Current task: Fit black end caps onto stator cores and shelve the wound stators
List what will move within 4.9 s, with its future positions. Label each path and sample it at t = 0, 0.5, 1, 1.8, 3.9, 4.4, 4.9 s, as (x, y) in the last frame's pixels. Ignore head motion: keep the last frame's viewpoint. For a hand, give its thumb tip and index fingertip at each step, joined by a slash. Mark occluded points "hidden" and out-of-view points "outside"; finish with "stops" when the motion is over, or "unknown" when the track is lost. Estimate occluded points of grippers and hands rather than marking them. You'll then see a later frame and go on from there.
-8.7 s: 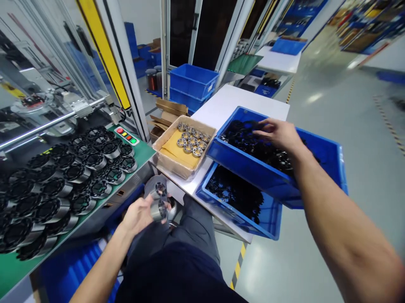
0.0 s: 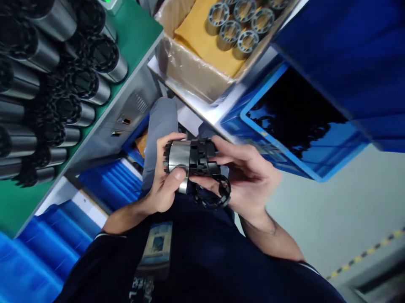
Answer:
steel stator core: hidden hidden (169, 160) (150, 149) hidden hidden (179, 170)
steel stator core: hidden hidden hidden (165, 179) hidden hidden (180, 207)
black plastic end cap: hidden hidden (158, 161) (140, 150) hidden hidden (167, 168)
black plastic end cap: (204, 157) (189, 158) (192, 162) (167, 148) hidden hidden (200, 163)
black plastic end cap: (212, 192) (205, 189) (208, 190) (235, 206) (163, 182) hidden hidden
right hand: (189, 182)/(215, 138) (179, 183)/(198, 138) (184, 185)/(204, 145) (211, 178)/(209, 164) (160, 195)/(155, 171) unknown

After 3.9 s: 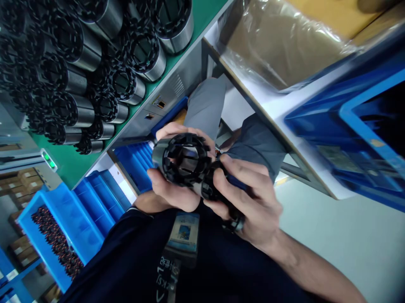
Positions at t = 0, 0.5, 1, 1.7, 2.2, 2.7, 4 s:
steel stator core: hidden hidden (275, 180) (102, 55) (100, 55) (93, 41) hidden

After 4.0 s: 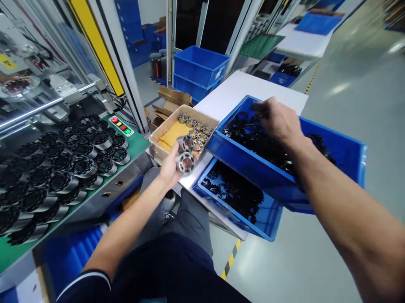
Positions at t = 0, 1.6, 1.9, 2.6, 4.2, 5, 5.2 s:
steel stator core: (186, 145) hidden (143, 204) (143, 197) (145, 201) (145, 204) (146, 210)
steel stator core: (185, 162) hidden (149, 227) (143, 223) (143, 227) (162, 222) (167, 232)
black plastic end cap: hidden (158, 210) (152, 204) (150, 195) (153, 201) (153, 199) (137, 209)
black plastic end cap: hidden (164, 230) (173, 227) (152, 221) (151, 228) (166, 216) (169, 221)
right hand: (258, 117)/(255, 104) (150, 231)/(157, 201) (161, 223)/(159, 195) (148, 243)/(149, 226) (153, 245)/(150, 222) (152, 244)/(165, 211) (161, 246)/(165, 216)

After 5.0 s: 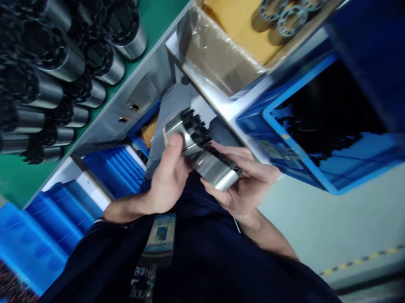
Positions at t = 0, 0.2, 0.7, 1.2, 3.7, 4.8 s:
steel stator core: (180, 136) (181, 146) (189, 154) (194, 159) (164, 131) hidden
steel stator core: (216, 169) (225, 184) (205, 182) (195, 181) (177, 167) hidden
black plastic end cap: (196, 128) (165, 143) hidden hidden hidden hidden
black plastic end cap: hidden hidden hidden hidden (212, 174) (185, 162)
left hand: (170, 124)/(192, 130) (172, 153)/(153, 117) unknown
right hand: (193, 189)/(234, 155) (211, 198)/(222, 161) (273, 131)/(269, 123) (269, 133)/(274, 118) (190, 185)/(204, 163) (181, 181)/(185, 151)

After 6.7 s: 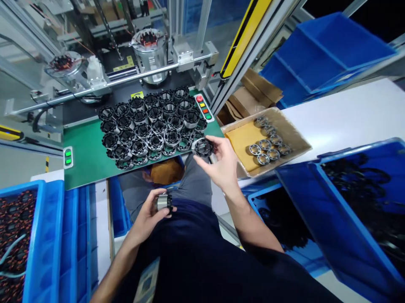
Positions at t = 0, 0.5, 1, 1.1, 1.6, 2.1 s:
steel stator core: (163, 201) (153, 167) (182, 109) (181, 110) (182, 106) hidden
steel stator core: (202, 148) (190, 132) (190, 134) (191, 134) (189, 134) hidden
left hand: (169, 206)/(166, 192) (161, 176)/(148, 153) (187, 119)/(180, 99) (188, 118)/(180, 99) (183, 124)/(180, 96) (81, 205)/(69, 201)
right hand: (195, 156)/(204, 139) (185, 140)/(188, 121) (185, 140)/(188, 122) (185, 140)/(188, 122) (186, 142)/(188, 122) (188, 148)/(185, 140)

